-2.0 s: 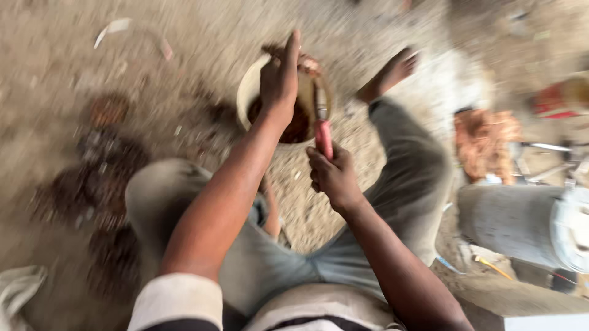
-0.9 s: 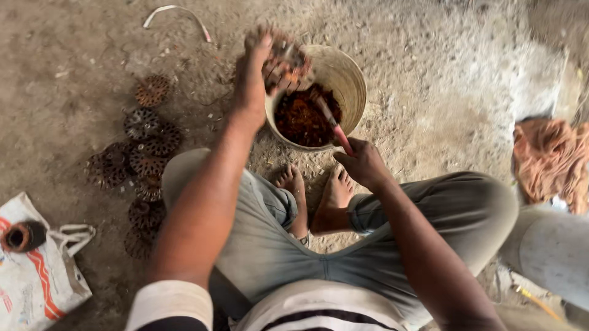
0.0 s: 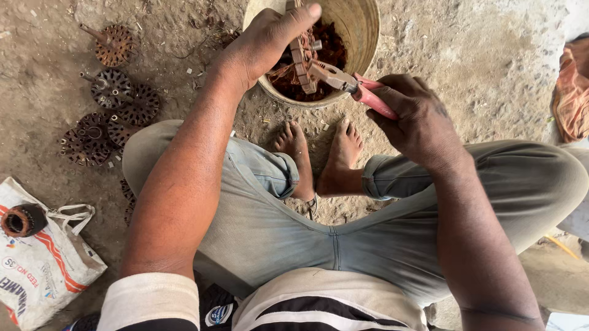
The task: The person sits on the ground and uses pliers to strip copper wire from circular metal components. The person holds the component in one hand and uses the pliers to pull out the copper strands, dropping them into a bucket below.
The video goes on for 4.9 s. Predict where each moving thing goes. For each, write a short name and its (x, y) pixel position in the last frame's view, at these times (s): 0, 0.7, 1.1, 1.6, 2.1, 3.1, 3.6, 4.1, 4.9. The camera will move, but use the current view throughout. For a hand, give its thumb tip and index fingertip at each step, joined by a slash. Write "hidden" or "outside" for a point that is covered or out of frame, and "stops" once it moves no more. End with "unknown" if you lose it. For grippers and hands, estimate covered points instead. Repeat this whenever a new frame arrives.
red-handled pliers: (352, 86) (331, 103) (383, 32) (341, 75) (336, 90) (372, 58) (339, 78) stops
round metal stator with shaft and copper windings: (300, 51) (306, 38) (310, 22) (284, 19) (290, 43) (284, 12) (291, 23) (288, 19) (281, 12)
left hand: (310, 20)/(313, 30) outside/(308, 37) outside/(306, 31) outside/(263, 34) (298, 13)/(279, 52) outside/(279, 29) outside/(277, 37) (296, 2)/(283, 40) outside/(278, 15)
right hand: (367, 113)/(364, 89) (346, 144)/(336, 147) (366, 87)/(352, 96) (348, 115)/(351, 96) (350, 124)/(346, 96) (357, 102)/(355, 108) (345, 119)/(351, 105) (345, 123)/(350, 117) (338, 124)/(332, 134)

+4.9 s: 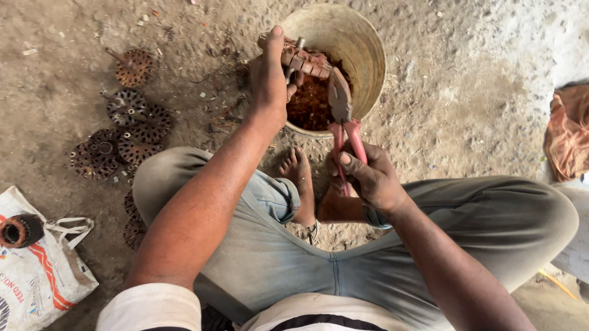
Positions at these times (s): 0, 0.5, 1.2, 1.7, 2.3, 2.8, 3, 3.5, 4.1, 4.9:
red-handled pliers: (343, 118) (346, 113) (339, 111) (342, 118) (313, 103) (342, 108) (342, 113) (340, 120) (343, 133) (340, 117)
round metal stator with shaft and copper windings: (296, 57) (275, 44) (306, 64) (307, 54) (295, 50) (287, 47) (297, 47) (310, 44) (310, 58) (315, 69)
left hand: (273, 32)/(293, 59) (244, 22)/(276, 49) (303, 54)/(320, 72) (299, 49)/(317, 63) (224, 57)/(228, 64) (268, 43)/(277, 35) (289, 53)/(299, 48) (301, 62)/(297, 40) (298, 56)/outside (287, 40)/(293, 63)
right hand: (344, 156)/(338, 165) (345, 148)/(346, 141) (338, 147)/(329, 147) (336, 154)/(334, 155) (307, 143)/(312, 137) (337, 146)/(335, 138) (336, 152)/(334, 144) (336, 159)/(329, 148) (349, 176)/(338, 166) (343, 158)/(331, 141)

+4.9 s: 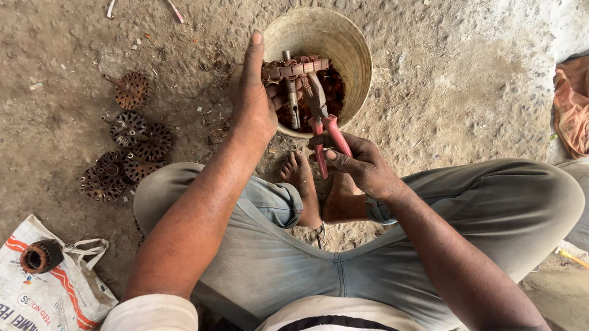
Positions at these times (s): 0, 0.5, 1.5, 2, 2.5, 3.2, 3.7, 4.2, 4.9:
red-handled pliers: (322, 113) (325, 112) (330, 131) (342, 147) (331, 136) (329, 118) (328, 137) (340, 125) (323, 131)
round metal stator with shaft and copper windings: (291, 69) (292, 69) (285, 74) (298, 86) (289, 80) (281, 61) (292, 72) (299, 64) (274, 56)
left hand: (257, 44)/(270, 65) (256, 60)/(272, 60) (233, 41)/(286, 39) (248, 52)/(300, 39) (286, 49)/(287, 29) (255, 36)/(260, 12) (249, 52)/(295, 38) (264, 66)/(291, 24) (249, 38)/(262, 45)
right hand: (329, 154)/(317, 139) (331, 154)/(321, 140) (332, 184)/(320, 150) (340, 191)/(334, 168) (338, 172)/(334, 155) (338, 163)/(334, 149) (340, 200)/(323, 182) (360, 186)/(332, 177) (334, 176)/(324, 165)

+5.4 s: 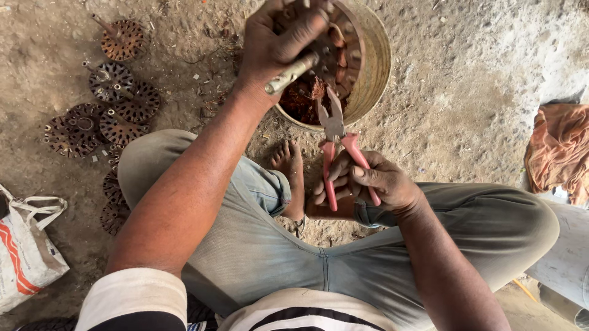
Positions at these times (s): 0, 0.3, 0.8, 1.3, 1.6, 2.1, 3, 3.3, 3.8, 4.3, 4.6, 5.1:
red-handled pliers: (335, 133) (334, 133) (342, 107) (356, 106) (340, 115) (335, 113) (326, 140) (341, 119) (346, 104) (351, 99) (337, 107) (335, 116)
round metal stator with shaft and copper windings: (318, 51) (325, 52) (306, 40) (279, 25) (286, 28) (305, 48) (315, 68) (327, 60) (310, 63) (278, 50) (281, 41) (284, 46)
left hand: (314, 30)/(318, 22) (327, 48)/(327, 26) (308, 17)/(290, 27) outside/(262, 7) outside/(266, 16) (296, 12)/(294, 28) (320, 66)/(324, 43) (337, 54)/(325, 43) (316, 42)/(300, 48) (275, 24)/(261, 31) (276, 18)/(264, 23) (283, 22)/(269, 25)
right hand: (356, 171)/(332, 175) (328, 180)/(319, 166) (347, 121)/(366, 118) (347, 149)/(345, 139) (346, 163)/(327, 135) (340, 171)/(314, 145) (306, 178)/(308, 173) (325, 142)/(327, 141) (349, 118)/(369, 120) (346, 128)/(368, 119) (327, 139)/(323, 144) (336, 150)/(320, 137)

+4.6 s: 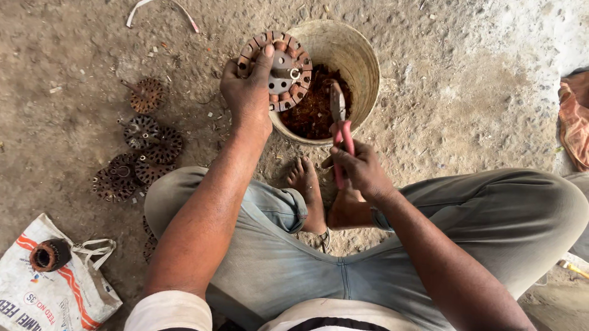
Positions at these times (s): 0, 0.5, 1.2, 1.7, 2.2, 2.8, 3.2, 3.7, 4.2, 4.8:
red-handled pliers: (340, 119) (337, 127) (339, 114) (334, 119) (341, 131) (361, 108) (356, 101) (339, 112) (336, 119) (334, 134)
round metal stator with shaft and copper windings: (275, 71) (279, 74) (280, 73) (279, 73) (244, 60) (286, 73) (288, 77) (288, 76) (299, 74) (303, 83)
left hand: (267, 52)/(259, 58) (273, 55)/(263, 59) (273, 53)/(263, 64) (270, 52)/(264, 63) (229, 43)/(233, 56) (282, 48)/(268, 59) (285, 57)/(273, 63) (283, 54)/(273, 66) (301, 70)/(290, 64) (311, 86)/(297, 74)
right hand: (335, 150)/(333, 155) (342, 159)/(327, 149) (348, 159)/(344, 134) (352, 161)/(350, 147) (355, 174)/(354, 171) (362, 146)/(366, 145) (347, 141)/(349, 144) (344, 152)/(335, 147) (366, 155)/(332, 154) (329, 180)/(323, 171)

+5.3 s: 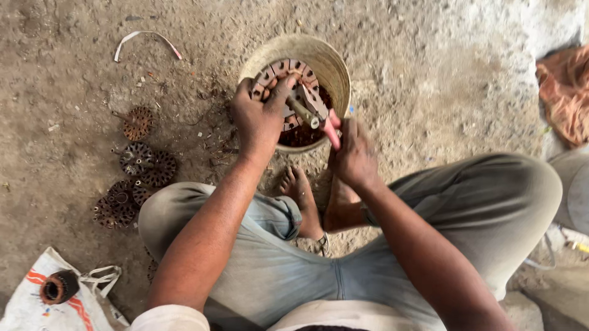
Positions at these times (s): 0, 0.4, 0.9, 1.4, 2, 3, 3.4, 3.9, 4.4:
red-handled pliers: (323, 114) (325, 106) (298, 128) (306, 123) (317, 108) (328, 105) (309, 126) (312, 132) (315, 111)
round metal stator with shaft and copper windings: (285, 93) (281, 94) (259, 85) (266, 90) (273, 101) (263, 98) (258, 98) (261, 99) (266, 103)
left hand: (289, 81)/(272, 79) (284, 77)/(272, 84) (265, 83)/(247, 84) (283, 91)/(257, 85) (271, 78)/(266, 85) (259, 79)/(250, 86) (264, 81)/(250, 88) (268, 81)/(252, 89) (271, 83)/(257, 91)
right hand: (338, 137)/(343, 128) (333, 122)/(353, 110) (313, 175)/(298, 150) (328, 168)/(312, 153) (329, 130)/(338, 124) (322, 144)/(314, 145) (317, 172)/(302, 151) (320, 175)/(314, 157) (341, 154)/(328, 117)

